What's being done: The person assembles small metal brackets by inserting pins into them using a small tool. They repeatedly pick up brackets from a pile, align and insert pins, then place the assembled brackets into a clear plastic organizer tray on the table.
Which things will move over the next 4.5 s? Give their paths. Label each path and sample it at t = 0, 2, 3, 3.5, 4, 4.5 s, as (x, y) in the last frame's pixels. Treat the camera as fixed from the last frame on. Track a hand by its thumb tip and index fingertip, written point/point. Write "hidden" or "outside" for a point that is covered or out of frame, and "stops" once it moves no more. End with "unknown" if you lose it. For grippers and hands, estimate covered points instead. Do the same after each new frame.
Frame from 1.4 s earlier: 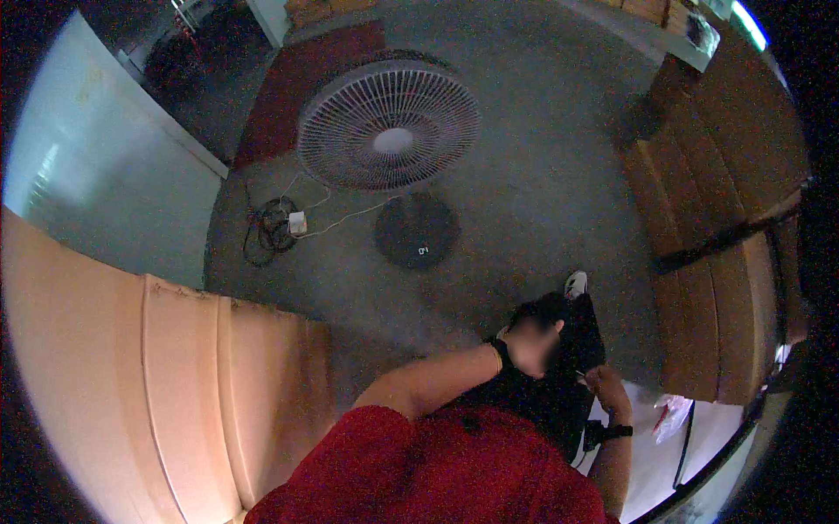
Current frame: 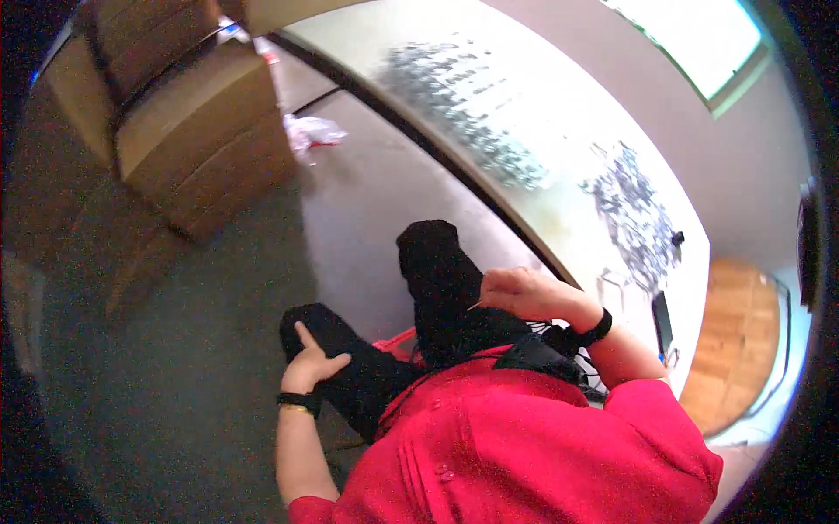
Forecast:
thin metal pin tool: (475, 307) (621, 311) (604, 285) (608, 286) (607, 283) (616, 284)
rectangular metal bracket: (611, 290) (617, 276) (610, 269) (609, 271) (608, 266) (603, 273)
left hand: (348, 360)/(291, 323) (586, 265)/(602, 255) (587, 263)/(597, 243) (598, 306)/(606, 272) (595, 298)/(603, 276) (584, 260)/(583, 261)
right hand: (485, 298)/(487, 300) (626, 319)/(623, 319) (611, 292)/(609, 292) (613, 294)/(610, 293) (612, 291)/(610, 290) (620, 293)/(615, 292)

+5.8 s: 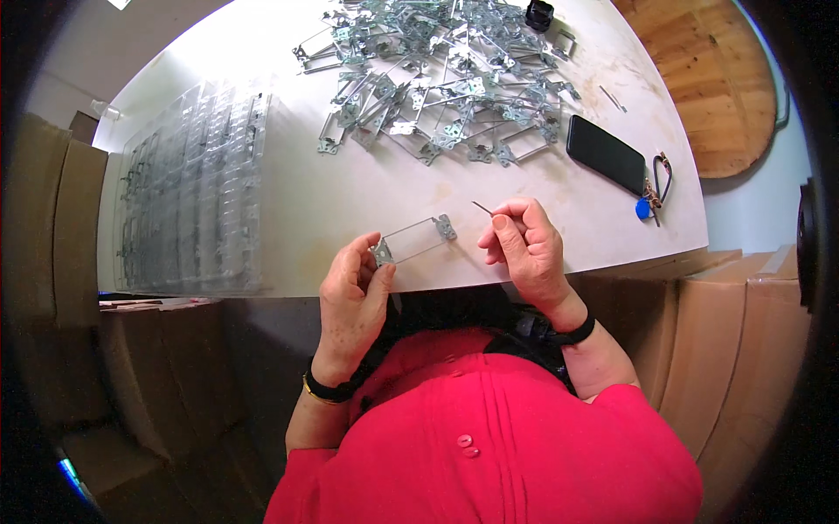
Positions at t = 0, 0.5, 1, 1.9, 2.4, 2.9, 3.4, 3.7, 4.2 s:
thin metal pin tool: (482, 208) (482, 209) (481, 210) (489, 208) (493, 204) (502, 200) (521, 193) (520, 194) (514, 197)
rectangular metal bracket: (413, 240) (404, 238) (407, 237) (389, 230) (366, 224) (134, 272) (108, 266) (102, 265) (120, 246)
left hand: (388, 266)/(378, 236) (363, 261)/(359, 226) (415, 246)/(399, 236) (402, 255)/(394, 255) (369, 267)/(371, 258) (151, 306)/(146, 302) (119, 290)/(115, 286) (109, 290)/(105, 285) (126, 260)/(127, 251)
right hand: (497, 219)/(494, 216) (497, 219)/(493, 217) (496, 220)/(492, 217) (504, 217)/(500, 214) (509, 212)/(506, 211) (515, 207)/(512, 206) (531, 198)/(529, 199) stops

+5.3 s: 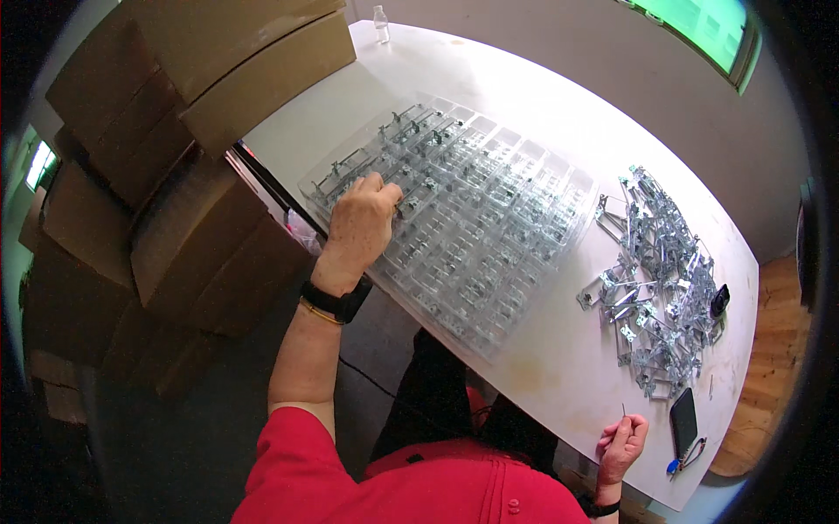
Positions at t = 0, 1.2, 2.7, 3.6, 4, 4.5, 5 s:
thin metal pin tool: (624, 410) (611, 413) (615, 444) (625, 440) (628, 436) (628, 429) (622, 424)
rectangular metal bracket: hidden hidden (630, 302) (590, 412) (589, 402) (581, 411) (582, 420)
left hand: (390, 205)/(395, 197) (570, 387)/(578, 381) (632, 307)/(636, 305) (571, 400)/(570, 400) (566, 394)/(576, 379) (546, 439)/(573, 412) (553, 425)/(570, 420)
right hand: (627, 419)/(625, 418) (616, 423)/(614, 421) (619, 452)/(620, 448) (629, 448)/(626, 445) (631, 445)/(630, 441) (630, 439)/(629, 435) (623, 433)/(622, 432)

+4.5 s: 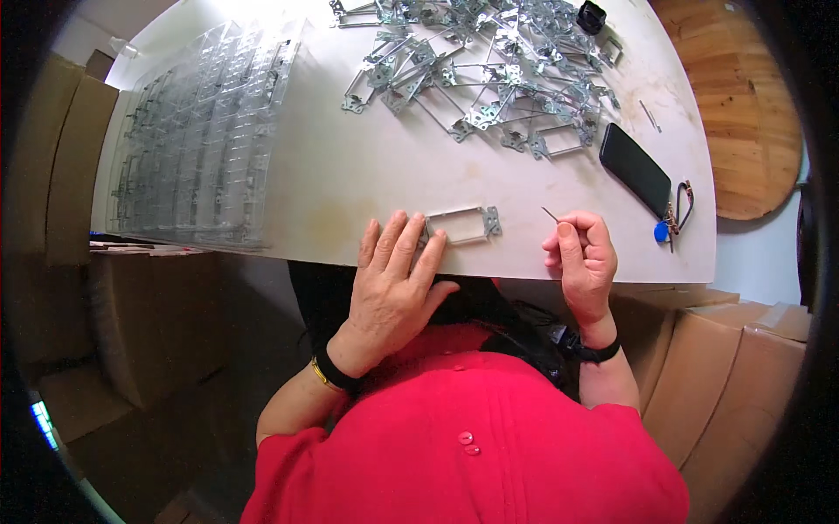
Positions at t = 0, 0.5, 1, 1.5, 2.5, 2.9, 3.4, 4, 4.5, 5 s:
thin metal pin tool: (551, 215) (539, 212) (516, 223) (498, 212) (493, 208) (496, 209) (498, 213) (507, 206) stops
left hand: (441, 282)/(441, 233) (423, 264)/(437, 248) (431, 220)/(434, 204) stops
right hand: (563, 226)/(561, 222) (548, 223)/(549, 222) (530, 233)/(536, 231) (507, 223)/(513, 216) (500, 215)/(504, 210) (503, 217)/(507, 212) (508, 222)/(512, 219) (515, 221)/(520, 219) (513, 218)/(518, 216) (514, 214)/(518, 212)

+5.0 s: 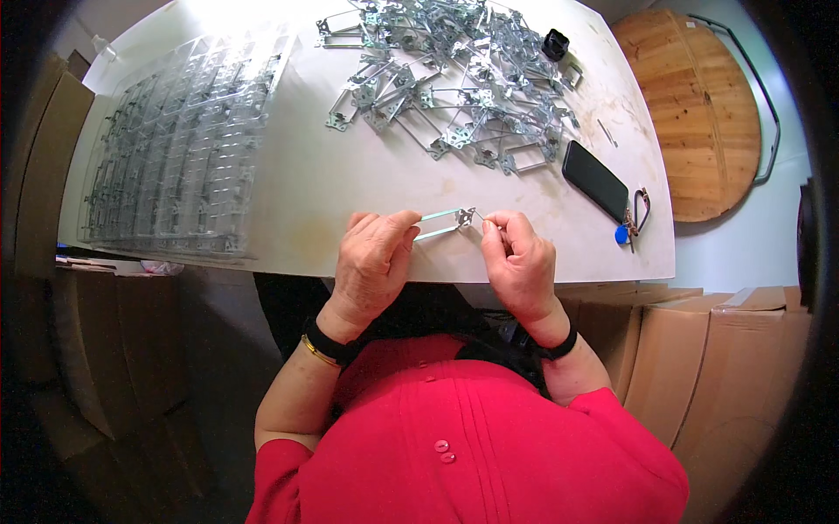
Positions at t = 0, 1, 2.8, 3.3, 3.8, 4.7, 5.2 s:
right hand: (488, 225)/(492, 223) (481, 232)/(485, 230) (484, 235)/(487, 239) (481, 231)/(480, 238) (476, 231)/(475, 237) (482, 233)/(483, 238) (482, 232)/(483, 237)

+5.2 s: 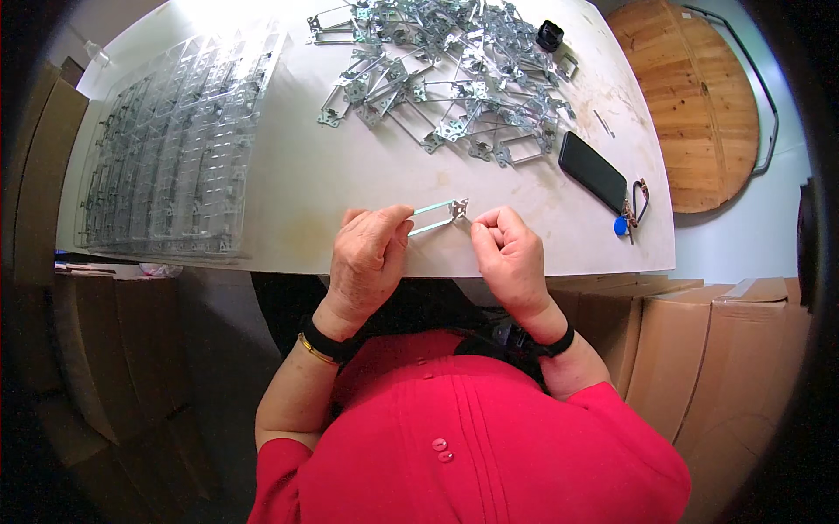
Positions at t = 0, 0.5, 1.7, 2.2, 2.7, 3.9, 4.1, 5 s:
thin metal pin tool: (468, 219) (481, 215) (507, 196) (506, 196) (508, 193) (474, 203) (473, 203) (466, 199)
rectangular metal bracket: (431, 217) (432, 216) (432, 193) (415, 196) (481, 189) (443, 210) (442, 210) (436, 210)
left hand: (408, 224)/(411, 211) (407, 223)/(412, 208) (422, 196)/(416, 174) (443, 203)/(464, 186) (478, 176)/(490, 167) (413, 221)/(415, 209) stops
right hand: (479, 226)/(480, 231) (495, 223)/(495, 228) (516, 206)/(513, 208) (515, 206)/(511, 209) (517, 204)/(514, 206) (485, 221)/(491, 215) stops

